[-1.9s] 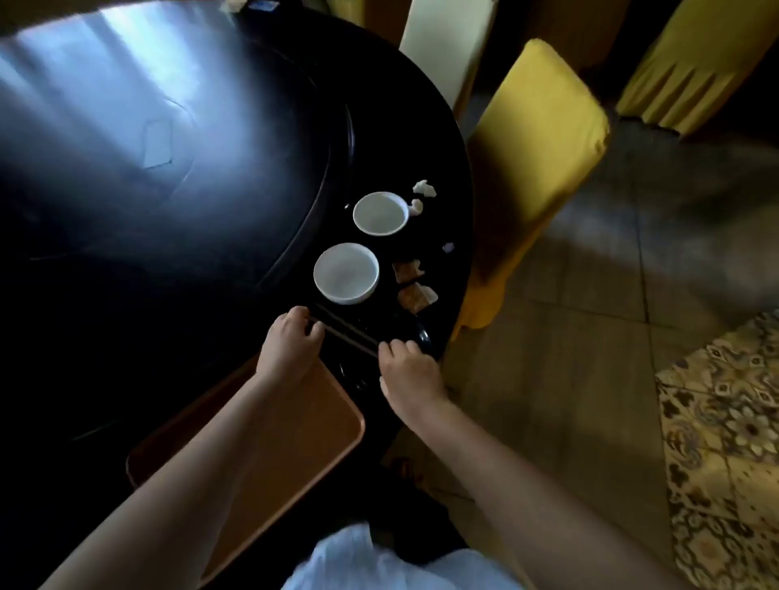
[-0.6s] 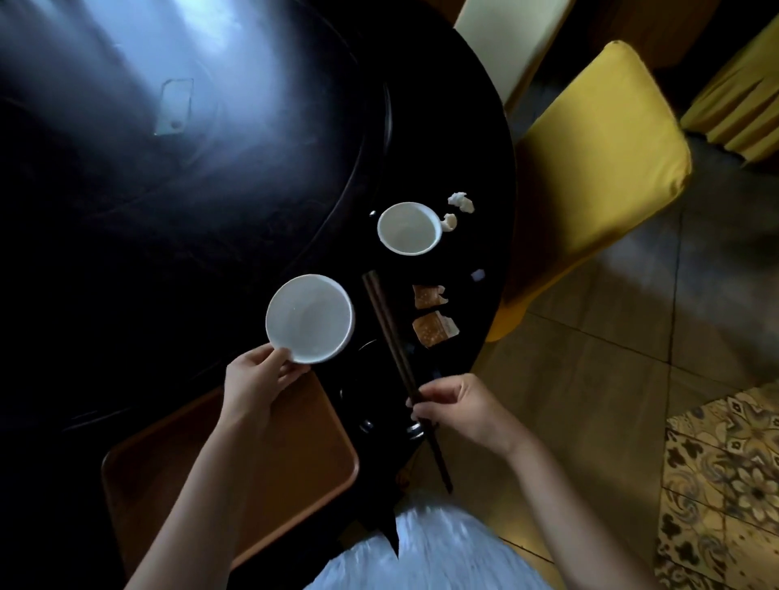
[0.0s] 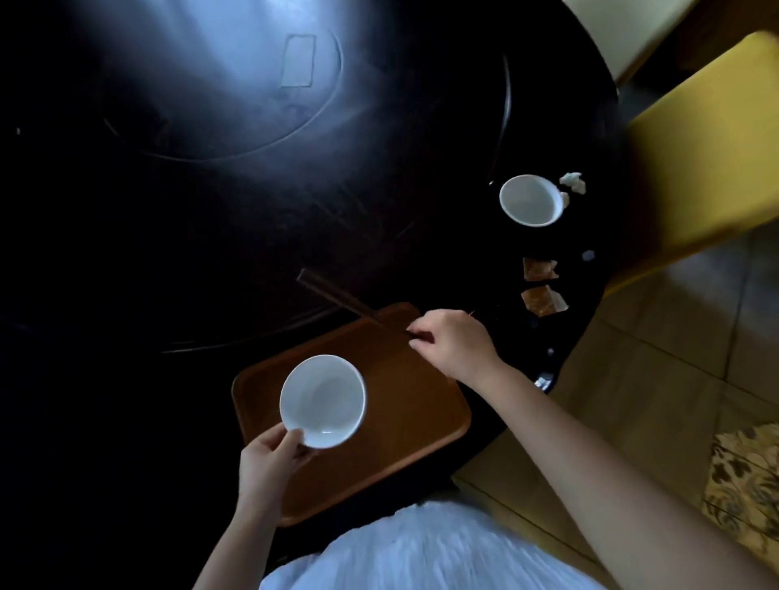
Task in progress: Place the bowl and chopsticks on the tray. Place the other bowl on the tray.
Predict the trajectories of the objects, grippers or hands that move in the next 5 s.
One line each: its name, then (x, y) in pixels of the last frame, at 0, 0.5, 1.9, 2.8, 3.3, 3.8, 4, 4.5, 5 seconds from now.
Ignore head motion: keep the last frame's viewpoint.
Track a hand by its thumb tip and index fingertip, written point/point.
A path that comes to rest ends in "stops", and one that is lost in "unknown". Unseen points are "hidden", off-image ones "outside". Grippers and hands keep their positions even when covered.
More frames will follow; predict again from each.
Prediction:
white bowl: (323, 401) (304, 423) (286, 397) (282, 391) stops
pair of dark chopsticks: (377, 319) (337, 358) (342, 340) (342, 340) hidden hidden hidden hidden hidden
black cup with white interior: (531, 202) (531, 202) (531, 202) (531, 202) (531, 202) (532, 197) (543, 200) (477, 264) (411, 340)
black saucer: (512, 352) (512, 352) (512, 352) (512, 352) (512, 352) (509, 347) (499, 330) (403, 365) (390, 381)
left hand: (300, 428)/(307, 419) (279, 449)/(286, 437) (257, 421)/(266, 410) (401, 388)/(408, 385) (472, 329)/(461, 302) (462, 338)/(460, 332) (447, 343)/(455, 340) (375, 402)/(379, 398) (361, 410)/(355, 406)
right hand: (410, 335)/(404, 323) (374, 348)/(363, 351) (353, 366)/(354, 329) (458, 323)/(453, 305) (547, 246)/(536, 219) (545, 229)/(542, 227) (550, 224)/(547, 216) (492, 303)/(488, 290) (437, 369)/(427, 369)

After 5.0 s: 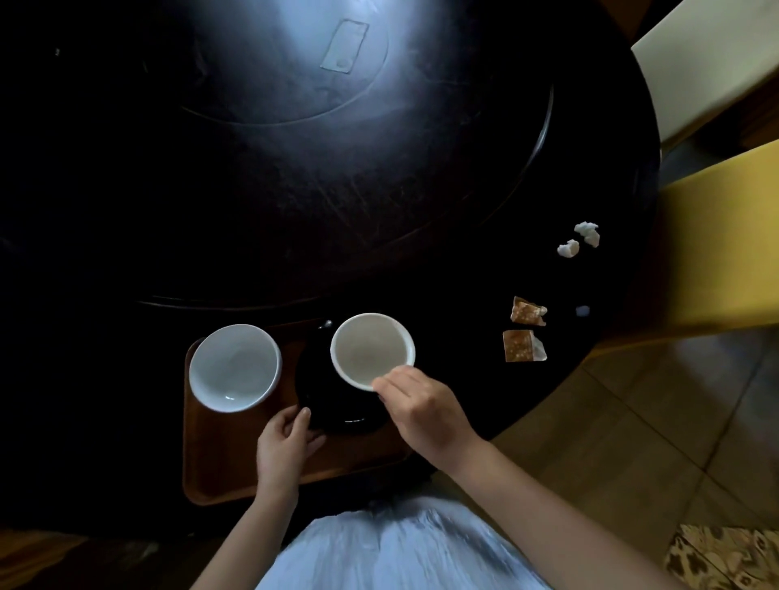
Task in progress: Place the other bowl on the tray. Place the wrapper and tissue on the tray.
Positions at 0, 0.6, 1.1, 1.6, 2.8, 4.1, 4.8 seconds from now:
black cup with white interior: (371, 352) (347, 373) (347, 357) stops
black saucer: (343, 387) (345, 391) (343, 372) (347, 370) stops
small torn brown wrapper: (528, 311) (528, 311) (528, 311) (528, 311) (526, 309) (556, 322) (529, 301)
larger torn brown wrapper: (523, 347) (523, 347) (523, 347) (523, 347) (527, 348) (537, 322) (515, 303)
small crumpled white tissue: (568, 248) (568, 248) (568, 248) (568, 248) (568, 248) (568, 248) (586, 239)
left hand: (307, 408)/(303, 402) (328, 430)/(338, 429) (307, 397)/(310, 392) (309, 396)/(314, 391) (512, 359)/(512, 331) (540, 325)/(540, 321) (514, 302)/(516, 297)
right hand: (388, 388)/(379, 385) (372, 399)/(365, 401) (372, 387)/(363, 385) (373, 388)/(366, 386) (536, 318)/(535, 310) (567, 301)/(565, 293) (592, 240)/(595, 235)

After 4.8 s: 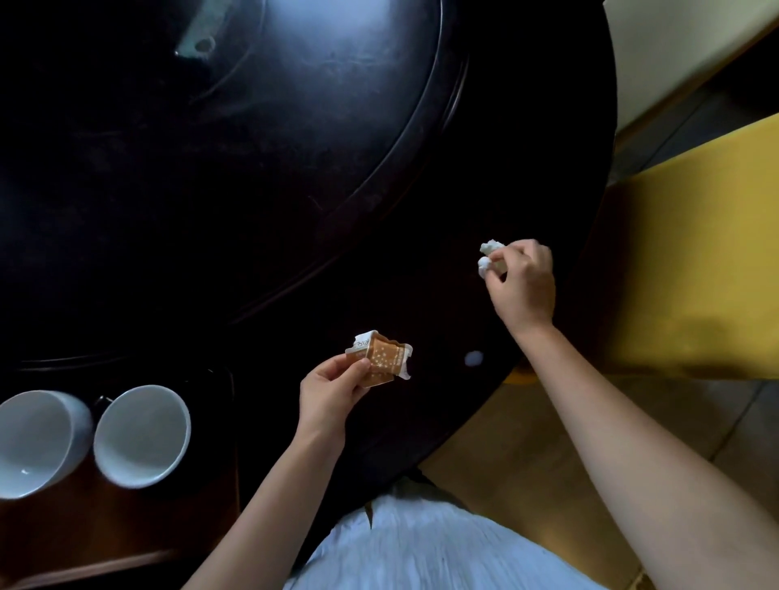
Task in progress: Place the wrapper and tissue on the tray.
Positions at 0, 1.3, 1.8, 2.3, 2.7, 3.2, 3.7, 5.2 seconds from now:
small torn brown wrapper: (387, 355) (121, 535) (96, 524) stops
larger torn brown wrapper: (366, 359) (89, 544) (77, 514) stops
larger crumpled white tissue: (493, 248) (215, 487) (160, 519) (160, 524) (175, 512) (163, 545) (251, 568) (470, 343)
small crumpled white tissue: (484, 265) (216, 508) (160, 534) stops
left hand: (365, 359)/(370, 351) (85, 550)/(94, 534) (68, 525)/(64, 516) (118, 577)/(141, 512) (134, 557)/(153, 506) (123, 569)/(141, 502) (234, 555)/(248, 501) (334, 452)/(324, 405)
right hand: (491, 268)/(497, 261) (218, 524)/(207, 498) (151, 553)/(159, 529) (175, 560)/(177, 528) (192, 530)/(183, 510) (179, 543)/(174, 536) outside/(286, 533) (481, 349)/(475, 337)

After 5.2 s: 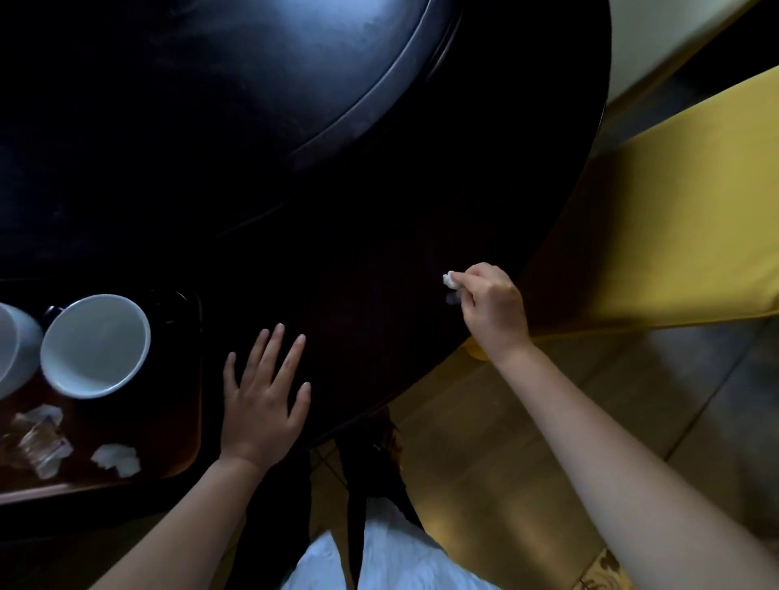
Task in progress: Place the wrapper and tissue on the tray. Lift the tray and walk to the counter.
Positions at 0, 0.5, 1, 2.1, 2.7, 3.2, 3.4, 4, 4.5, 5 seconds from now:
larger crumpled white tissue: (452, 280) (418, 350) (416, 405) (268, 440) (164, 435) (162, 433) (162, 433) (162, 433) (162, 433) (170, 431)
left hand: (305, 383)/(298, 338) (306, 383)/(298, 337) (306, 382)/(298, 336) (259, 444)/(256, 432) (149, 446)/(147, 433) (129, 468)/(119, 437) (36, 483)/(34, 453) outside outside outside
right hand: (463, 287)/(457, 275) (430, 353)/(419, 341) (424, 410)/(414, 395) (335, 397)/(346, 353) (322, 404)/(335, 353) (317, 400)/(336, 352) (261, 411)/(282, 371) (186, 404)/(210, 371) (199, 392)/(213, 371) (199, 390)/(214, 366)

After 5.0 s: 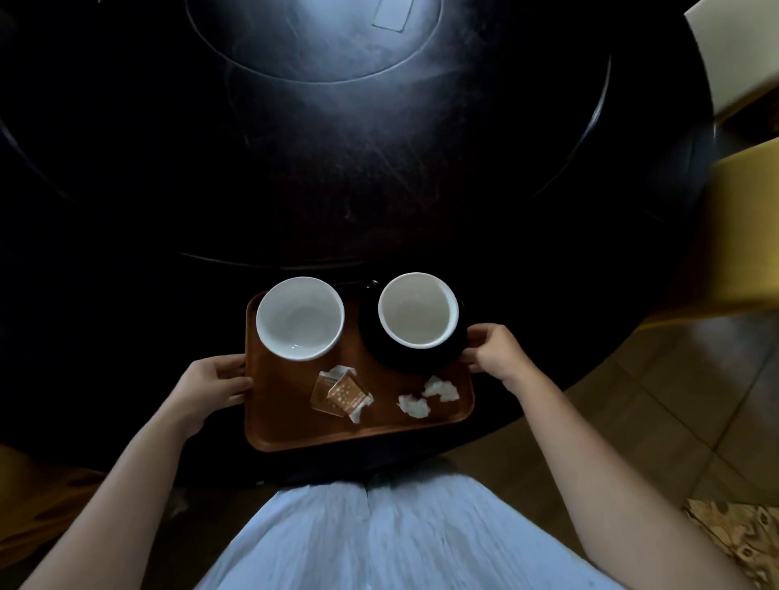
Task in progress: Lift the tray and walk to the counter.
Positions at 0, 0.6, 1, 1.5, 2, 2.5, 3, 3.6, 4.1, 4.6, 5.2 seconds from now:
white bowl: (299, 319) (300, 315) (342, 315) (565, 446) outside outside hidden hidden hidden hidden hidden
pair of dark chopsticks: hidden hidden (412, 302) (656, 488) outside outside hidden hidden hidden hidden hidden
black cup with white interior: (417, 311) (422, 311) (482, 349) outside outside outside hidden hidden hidden hidden hidden
black saucer: (413, 327) (417, 329) (467, 362) (687, 589) outside outside hidden hidden hidden hidden hidden
small torn brown wrapper: (349, 395) (348, 397) (374, 418) (523, 558) outside outside outside outside hidden hidden hidden
larger torn brown wrapper: (329, 389) (327, 392) (353, 404) (507, 530) outside outside outside outside hidden hidden hidden
larger crumpled white tissue: (441, 389) (446, 395) (478, 443) outside outside outside outside hidden hidden hidden hidden
small crumpled white tissue: (414, 406) (415, 411) (442, 453) outside outside outside outside outside hidden hidden hidden
brown rectangular tray: (357, 362) (360, 365) (393, 384) (564, 540) outside outside outside hidden hidden hidden hidden
left hand: (250, 383)/(257, 359) (250, 379)/(261, 352) (275, 371)/(292, 347) (467, 477)/(476, 435) outside outside outside unknown
right hand: (457, 357)/(458, 339) (464, 359)/(457, 341) (507, 407)/(504, 385) outside outside outside outside unknown

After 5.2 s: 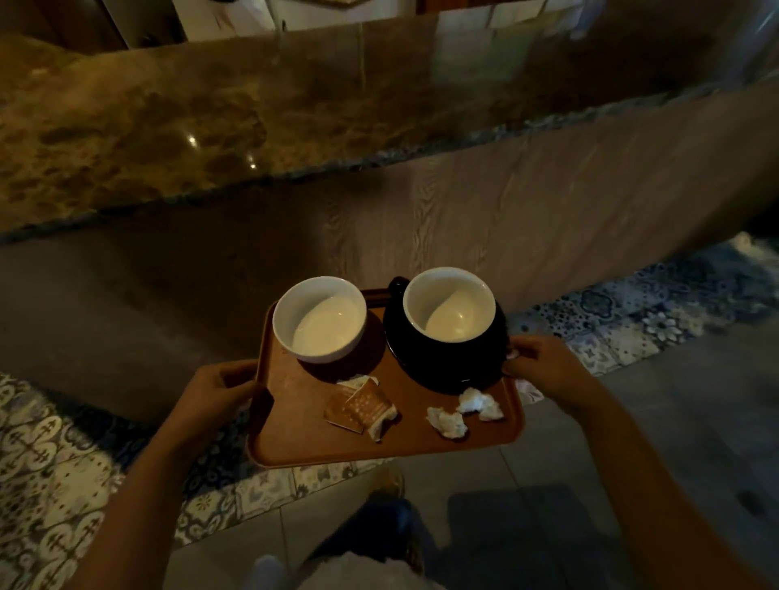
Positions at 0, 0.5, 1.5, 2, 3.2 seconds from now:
white bowl: (319, 319) (380, 210) (375, 82) (347, 48) (346, 54)
pair of dark chopsticks: (376, 298) (431, 190) (422, 60) (385, 31) (380, 35)
black cup with white interior: (449, 309) (493, 202) (473, 52) (430, 28) (415, 32)
black saucer: (446, 336) (489, 226) (476, 79) (432, 50) (418, 48)
small torn brown wrapper: (371, 408) (421, 291) (426, 143) (389, 104) (383, 101)
larger torn brown wrapper: (344, 405) (399, 285) (408, 144) (371, 103) (369, 100)
larger crumpled white tissue: (480, 404) (518, 284) (508, 112) (458, 81) (441, 76)
small crumpled white tissue: (446, 422) (489, 299) (489, 128) (440, 93) (427, 87)
brown rectangular tray: (383, 375) (436, 256) (439, 107) (397, 71) (390, 70)
left hand: (269, 377)/(279, 364) (340, 257)/(352, 241) (357, 117)/(363, 105) (326, 73)/(330, 66) (325, 89)/(319, 86)
right hand: (500, 366)/(487, 349) (536, 252)/(527, 245) (511, 91)/(503, 88) (465, 62)/(457, 60) (451, 62)/(447, 57)

